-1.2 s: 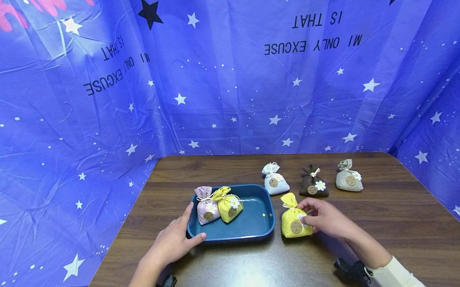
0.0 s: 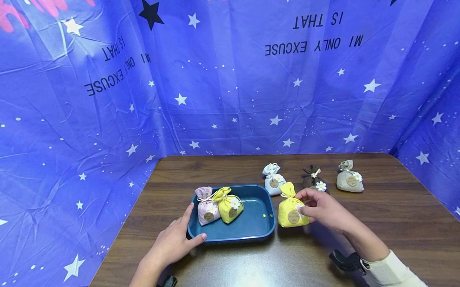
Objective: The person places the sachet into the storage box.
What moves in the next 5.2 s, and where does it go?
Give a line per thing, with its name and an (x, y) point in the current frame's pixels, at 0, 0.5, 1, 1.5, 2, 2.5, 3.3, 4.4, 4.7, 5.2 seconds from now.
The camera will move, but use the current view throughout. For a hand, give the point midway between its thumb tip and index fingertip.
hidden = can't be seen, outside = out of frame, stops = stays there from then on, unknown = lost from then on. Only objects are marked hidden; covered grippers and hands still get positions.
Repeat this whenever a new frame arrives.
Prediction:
yellow sachet: (292, 209) (285, 205) (276, 202) (269, 199) (260, 196) (254, 194) (246, 198) (250, 206) stops
right hand: (297, 207) (291, 203) (282, 199) (273, 196) (264, 192) (258, 192) (250, 194) (253, 194) (264, 185) (301, 169)

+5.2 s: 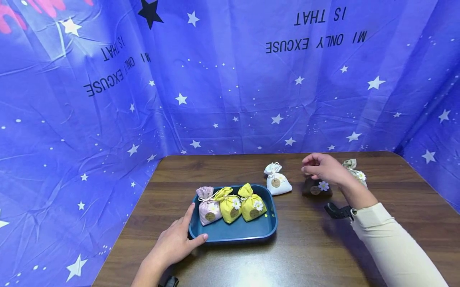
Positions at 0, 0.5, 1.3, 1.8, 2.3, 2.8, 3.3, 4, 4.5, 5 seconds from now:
beige sachet: (355, 172) (355, 172) (355, 172) (355, 172) (351, 177) (350, 178) (349, 177) (332, 169) (319, 168) (305, 169)
right hand: (303, 168) (343, 163) (367, 164) unknown

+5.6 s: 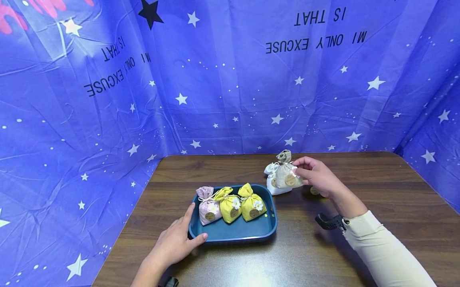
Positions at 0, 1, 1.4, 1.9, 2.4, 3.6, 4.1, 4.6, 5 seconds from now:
beige sachet: (287, 173) (260, 187) (252, 192) (246, 193) (241, 192) (219, 211) (213, 215) (212, 218) (212, 220)
right hand: (294, 169) (265, 183) (257, 186) (250, 186) (244, 185) (219, 203) (213, 208) stops

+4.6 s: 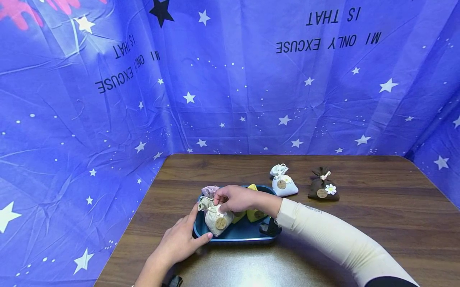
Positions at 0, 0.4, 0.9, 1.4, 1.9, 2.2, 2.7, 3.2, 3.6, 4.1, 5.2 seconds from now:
right hand: (218, 211) (220, 211) (223, 207) (236, 198) (260, 190) (276, 188) (302, 185) (323, 182) (333, 180) (333, 182) (328, 185)

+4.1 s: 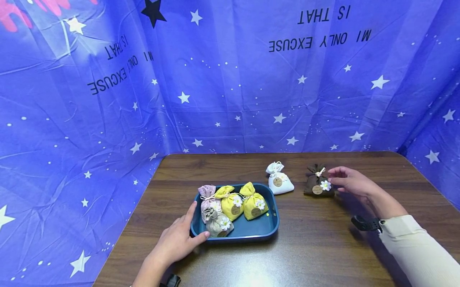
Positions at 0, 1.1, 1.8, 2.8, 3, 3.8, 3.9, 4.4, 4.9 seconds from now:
dark brown sachet: (318, 183) (316, 183) (316, 181) (311, 181) (308, 181) (287, 182) (284, 182) (268, 187) (255, 194)
right hand: (328, 179) (323, 182) (323, 180) (318, 181) (315, 181) (294, 182) (291, 182) (276, 186) (261, 191)

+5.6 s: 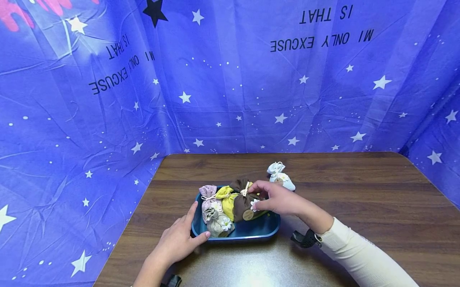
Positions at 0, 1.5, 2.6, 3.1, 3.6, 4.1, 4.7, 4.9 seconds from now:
dark brown sachet: (245, 204) (234, 219) (239, 221) stops
right hand: (251, 203) (239, 222) (274, 188) (287, 178) (284, 176) (282, 179) stops

